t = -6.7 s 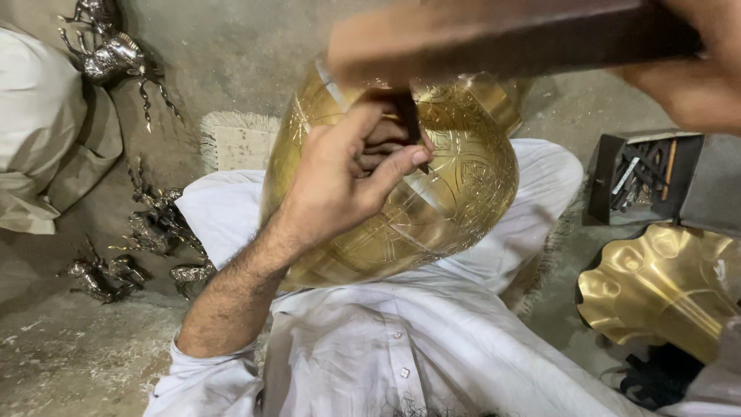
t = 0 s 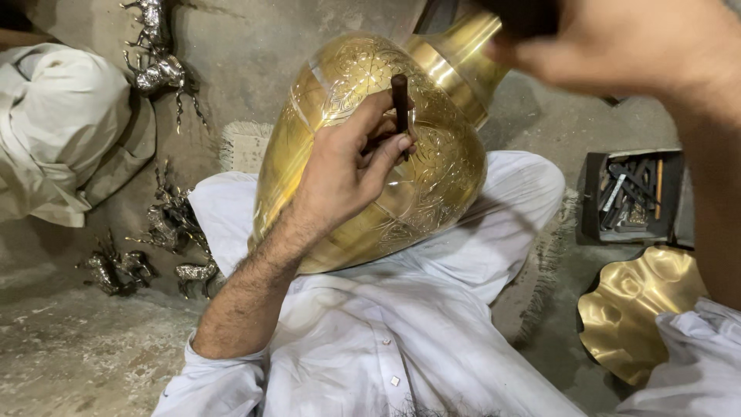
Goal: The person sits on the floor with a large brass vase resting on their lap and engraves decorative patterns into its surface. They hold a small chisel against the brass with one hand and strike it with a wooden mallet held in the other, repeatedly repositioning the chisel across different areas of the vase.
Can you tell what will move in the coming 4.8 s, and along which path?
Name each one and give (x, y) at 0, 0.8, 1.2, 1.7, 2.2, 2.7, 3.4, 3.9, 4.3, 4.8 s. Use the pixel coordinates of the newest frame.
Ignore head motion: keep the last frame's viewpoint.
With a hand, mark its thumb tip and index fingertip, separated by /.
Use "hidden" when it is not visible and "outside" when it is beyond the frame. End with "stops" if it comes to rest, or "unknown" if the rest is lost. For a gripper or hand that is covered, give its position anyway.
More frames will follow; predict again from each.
small dark metal chisel: (401, 107) (411, 115) (412, 116) (426, 122) (453, 133) (479, 162) (480, 184) (476, 185) (489, 159) (481, 163)
flat wooden mallet: (527, 16) (438, 50) (535, 33) (565, 49) (564, 114) (592, 170) (626, 219) (540, 211) (610, 204) (508, 189)
left hand: (406, 142)/(400, 103) (411, 150)/(406, 111) (410, 150)/(409, 109) (418, 157)/(423, 118) (437, 162)/(457, 123) (448, 180)/(483, 158) (443, 198)/(475, 186) (440, 198)/(479, 188) (453, 179)/(492, 160) (449, 181)/(491, 152)
right hand: (507, 48)/(507, 13) (508, 66)/(506, 29) (523, 67)/(528, 29) (547, 89)/(556, 54) (549, 144)/(576, 116) (528, 194)/(558, 186) (531, 214)/(559, 207) (524, 212)/(550, 206) (517, 220)/(544, 205) (492, 216)/(514, 197)

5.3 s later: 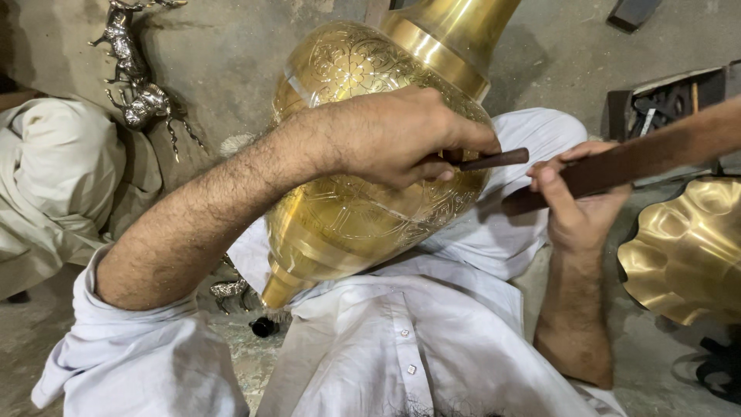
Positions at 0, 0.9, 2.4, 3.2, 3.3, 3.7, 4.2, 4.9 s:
small dark metal chisel: (489, 161) (479, 175) (466, 181) (457, 189) (454, 192) (451, 193) (453, 125) (478, 162)
flat wooden mallet: (631, 160) (641, 176) (553, 181) (643, 201) (542, 197) (647, 205) (556, 165) (628, 192)
left hand: (455, 185)/(493, 157) (445, 198)/(483, 176) (436, 202)/(476, 179) (425, 206)/(463, 183) (422, 209)/(459, 188) (416, 207)/(461, 184) (425, 158)/(468, 116) (438, 171)/(486, 174)
right hand: (539, 168)/(562, 160) (542, 175)/(567, 168) (547, 176)/(579, 160) (542, 177)/(585, 163) (532, 179)/(571, 170) (543, 182)/(572, 173) (505, 196)/(527, 179) (539, 185)/(572, 175)

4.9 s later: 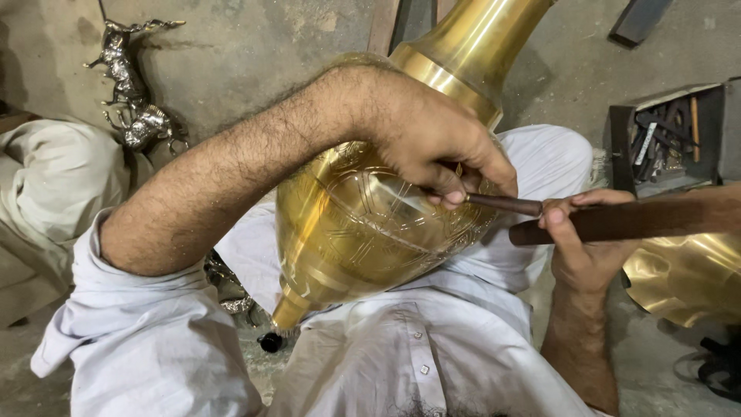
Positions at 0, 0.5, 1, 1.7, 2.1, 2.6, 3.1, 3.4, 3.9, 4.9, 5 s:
small dark metal chisel: (498, 203) (496, 202) (486, 155) (476, 143) (472, 147) (470, 145) (472, 142) (469, 138) (465, 137) (462, 149) (462, 152)
flat wooden mallet: (637, 220) (644, 221) (639, 156) (627, 89) (584, 112) (557, 101) (572, 93) (619, 73) (661, 37) (661, 65) (565, 98)
left hand: (460, 212)/(505, 212) (458, 211)/(504, 206) (458, 185)/(498, 143) (450, 175)/(483, 130) (445, 177)/(477, 133) (443, 177)/(476, 130) (447, 174)/(479, 124) (447, 171)/(479, 120) (443, 171)/(473, 117) (439, 181)/(464, 131) (439, 183)/(467, 135)
right hand: (550, 211)/(581, 201) (551, 200)/(586, 193) (585, 158)/(609, 147) (570, 126)/(590, 118) (560, 124)/(581, 112) (549, 126)/(572, 114) (560, 117)/(587, 94) (561, 112)/(581, 101) (560, 111)/(580, 97) (552, 120)/(571, 117) (552, 120)/(571, 117)

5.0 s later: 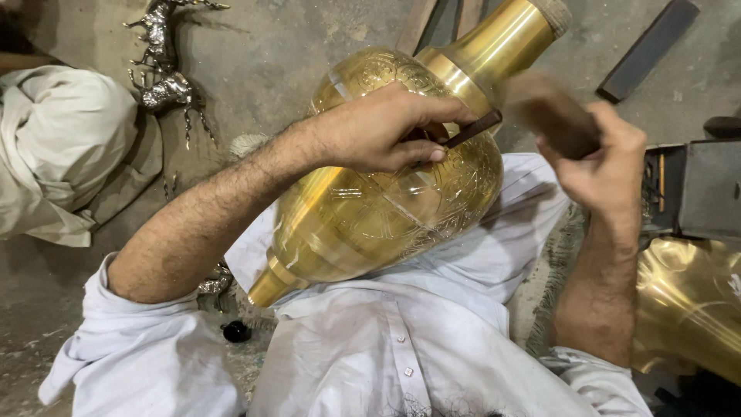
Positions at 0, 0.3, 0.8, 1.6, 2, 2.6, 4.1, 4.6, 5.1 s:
small dark metal chisel: (469, 132) (466, 133) (463, 137) (461, 142) (458, 143) (455, 149) (318, 118) (378, 149) (385, 144)
flat wooden mallet: (558, 116) (650, 101) (646, 111) (557, 139) (645, 103) (572, 125) (573, 217) (553, 113) (357, 130)
left hand: (445, 157)/(476, 118) (444, 157)/(473, 118) (442, 161)/(472, 125) (436, 165)/(465, 132) (436, 166)/(464, 135) (433, 172)/(462, 139) (333, 140)/(327, 104) (403, 162)/(387, 143) (395, 175)/(390, 161)
right hand: (545, 133)/(561, 134) (562, 133)/(579, 123) (548, 131)/(563, 133) (550, 138)/(570, 135) (541, 139)/(558, 139) (560, 143)/(582, 132) (506, 213)/(526, 202) (549, 157)/(574, 125) (519, 129)/(525, 94)

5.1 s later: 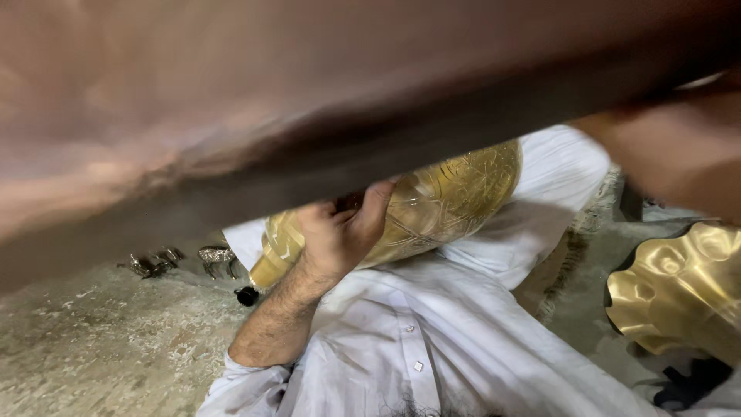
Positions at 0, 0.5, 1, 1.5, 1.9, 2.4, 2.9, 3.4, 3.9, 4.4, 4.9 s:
small dark metal chisel: (375, 139) (384, 131) (403, 128) (293, 191) (332, 184) (385, 174) (443, 164) (448, 164) (456, 169) (465, 164) (470, 165)
flat wooden mallet: (347, 110) (406, 25) (465, 36) (523, 210) (531, 211) (569, 203) (619, 192) (550, 125) (605, 116) (675, 103) (660, 104)
large engraved brass vase: (411, 206) (411, 206) (411, 206) (405, 146) (399, 155) (403, 118) (400, 160) stops
left hand: (390, 174)/(383, 159) (404, 160)/(389, 141) (407, 151)/(393, 124) (317, 209)/(303, 179) outside (374, 366)/(382, 388) (443, 198)/(444, 156) (451, 192)/(447, 151) (449, 197)/(448, 161) (455, 193)/(465, 144) (456, 195)/(468, 147)
right hand: (553, 109)/(567, 62) (571, 53)/(577, 15) (590, 55)/(588, 9) (492, 233)/(519, 226) (495, 220)/(502, 221) (496, 226)/(503, 227) (546, 219)/(555, 212) (570, 168)/(604, 144) unknown

